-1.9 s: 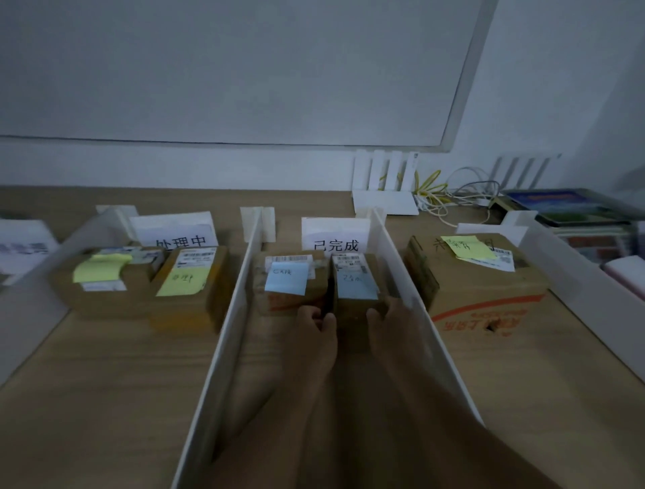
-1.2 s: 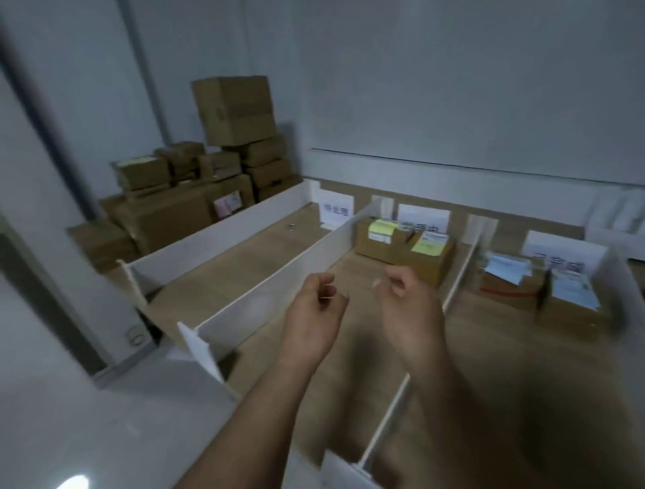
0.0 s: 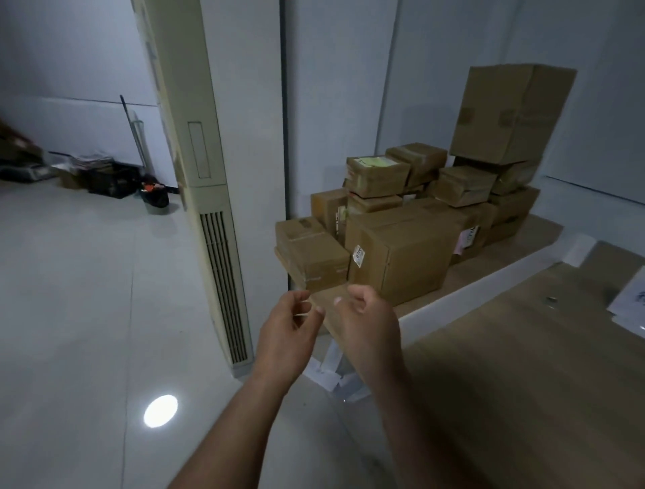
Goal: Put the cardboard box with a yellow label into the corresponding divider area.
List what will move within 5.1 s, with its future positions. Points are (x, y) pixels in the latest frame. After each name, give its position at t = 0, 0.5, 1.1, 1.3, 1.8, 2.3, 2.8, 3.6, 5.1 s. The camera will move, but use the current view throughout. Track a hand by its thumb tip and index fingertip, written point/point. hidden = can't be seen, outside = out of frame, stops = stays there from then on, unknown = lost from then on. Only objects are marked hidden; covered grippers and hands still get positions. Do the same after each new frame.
flat cardboard box with pink note: (311, 253) (311, 253) (310, 254) (315, 258) (311, 256) (316, 251) (313, 259) (298, 264) (302, 304)
left hand: (321, 303)/(315, 290) (302, 227)/(298, 224) (295, 209)/(295, 210) (301, 214)/(298, 219) (299, 205)/(296, 220) (286, 220)/(294, 224) (286, 226)/(289, 233) (285, 236)/(286, 238) (253, 316)/(267, 284)
right hand: (340, 295)/(348, 280) (326, 223)/(335, 230) (330, 236)/(340, 256) (330, 247)/(333, 263) (330, 234)/(335, 254) (324, 260)/(333, 256) (328, 267)/(329, 270) (315, 265)/(324, 270) (279, 371)/(302, 345)

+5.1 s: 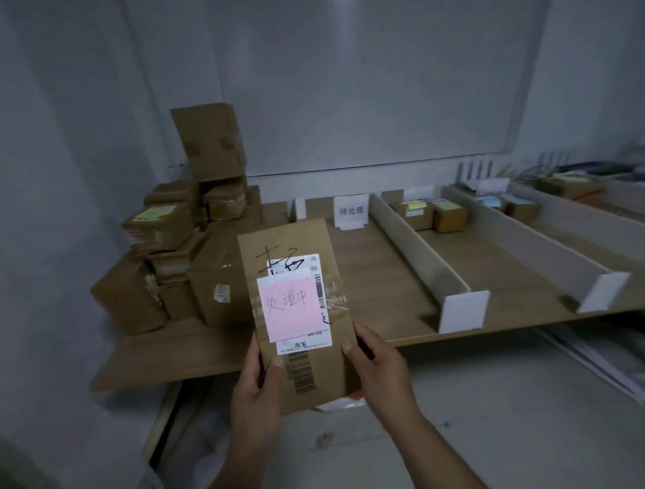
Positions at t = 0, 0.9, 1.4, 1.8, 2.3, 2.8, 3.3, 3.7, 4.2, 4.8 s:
flat cardboard box with pink note: (297, 313) (469, 193) (494, 195) (475, 219) (445, 233) (426, 223) stops
left hand: (280, 356)/(267, 324) (450, 219)/(442, 199) (481, 212)/(472, 195) (469, 234)/(452, 226) (439, 241)/(423, 238) (419, 228)/(406, 224) (416, 225)/(403, 222) (430, 214)/(422, 212) (417, 221)/(410, 219) (305, 255)/(287, 256)
right hand: (346, 343)/(339, 317) (504, 214)/(502, 197) (518, 215)/(517, 198) (501, 224)/(495, 222) (468, 233)/(464, 234) (445, 221)/(442, 222) (442, 219)/(440, 222) (453, 209)/(451, 214) (437, 209)/(437, 217) (319, 242)/(312, 245)

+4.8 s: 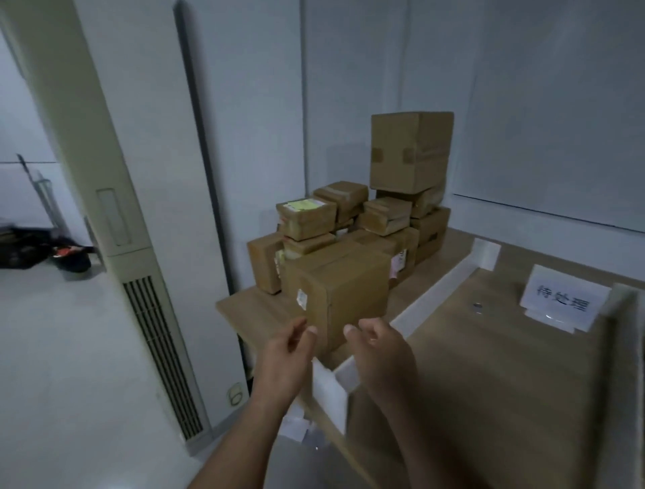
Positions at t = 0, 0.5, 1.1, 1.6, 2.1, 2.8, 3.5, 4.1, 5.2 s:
large cardboard box with pink note: (336, 290) (336, 290) (336, 284) (298, 305) (266, 315) (270, 309) (262, 314) (270, 274) (481, 319)
left hand: (313, 323)/(307, 310) (271, 280)/(272, 275) (306, 256)/(304, 258) (266, 263)/(273, 271) (226, 264)/(236, 277) (229, 274)/(229, 266) (225, 283)/(225, 285) (200, 268)/(210, 242) (384, 319)/(389, 278)
right hand: (349, 320)/(357, 317) (303, 281)/(326, 283) (340, 274)/(360, 280) (288, 292)/(295, 301) (248, 305)/(264, 313) (274, 334)/(282, 331) (242, 312)/(249, 314) (224, 296)/(251, 283) (482, 392)/(536, 373)

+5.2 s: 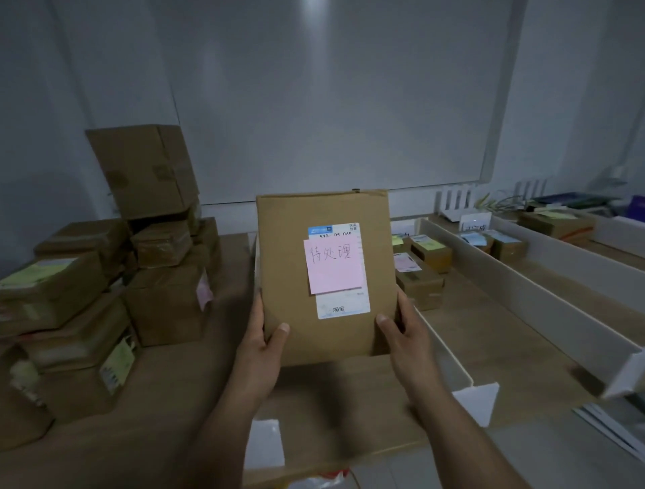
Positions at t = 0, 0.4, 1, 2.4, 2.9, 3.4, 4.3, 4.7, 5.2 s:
large cardboard box with pink note: (326, 277) (323, 292) (304, 293) (292, 270) (302, 270) stops
small cardboard box with yellow note: (48, 290) (48, 290) (48, 290) (48, 290) (48, 290) (48, 290) (60, 295) (63, 277) (170, 256)
left hand: (286, 319)/(262, 284) (296, 299)/(276, 282) (284, 272)/(268, 268) (266, 259)/(257, 253) unknown
right hand: (380, 312)/(391, 280) (355, 293)/(361, 273) (328, 266)/(334, 262) (301, 255)/(309, 250) (231, 272)/(232, 290) (61, 293)/(69, 312) (42, 285)/(55, 290) (52, 289)/(63, 277) (170, 281)/(175, 256)

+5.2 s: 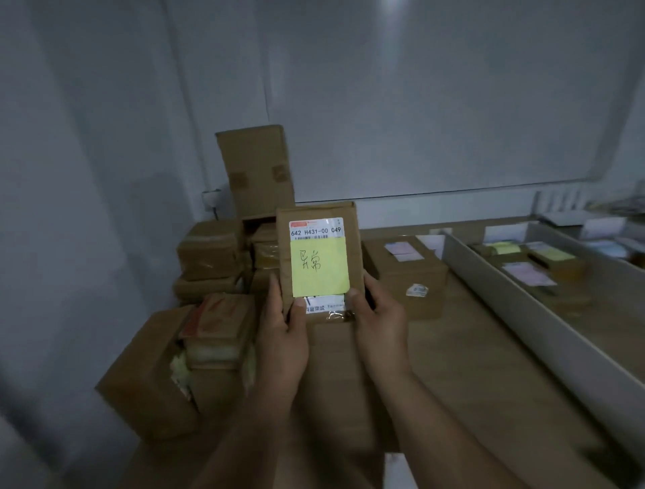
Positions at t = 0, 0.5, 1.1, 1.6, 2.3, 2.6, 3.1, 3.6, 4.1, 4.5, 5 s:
small cardboard box with yellow note: (319, 262) (633, 283) outside outside outside outside outside outside outside outside outside
left hand: (299, 296)/(276, 267) outside/(603, 290) outside outside outside outside unknown
right hand: (351, 293)/(352, 266) outside outside outside outside outside unknown

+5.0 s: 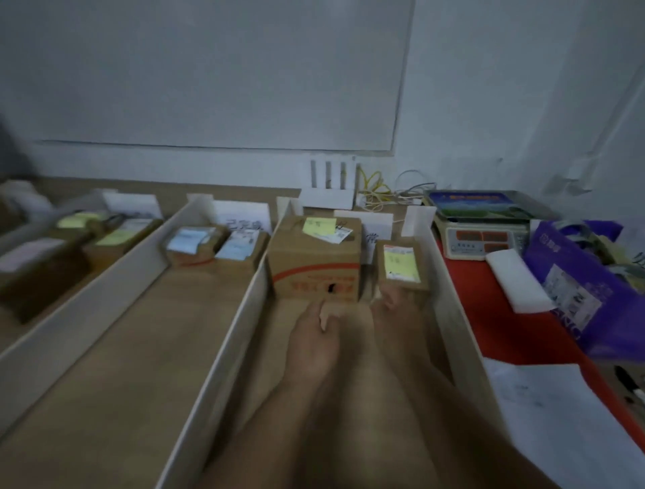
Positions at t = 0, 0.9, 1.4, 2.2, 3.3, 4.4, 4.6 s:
right hand: (375, 299)/(370, 289) outside unknown

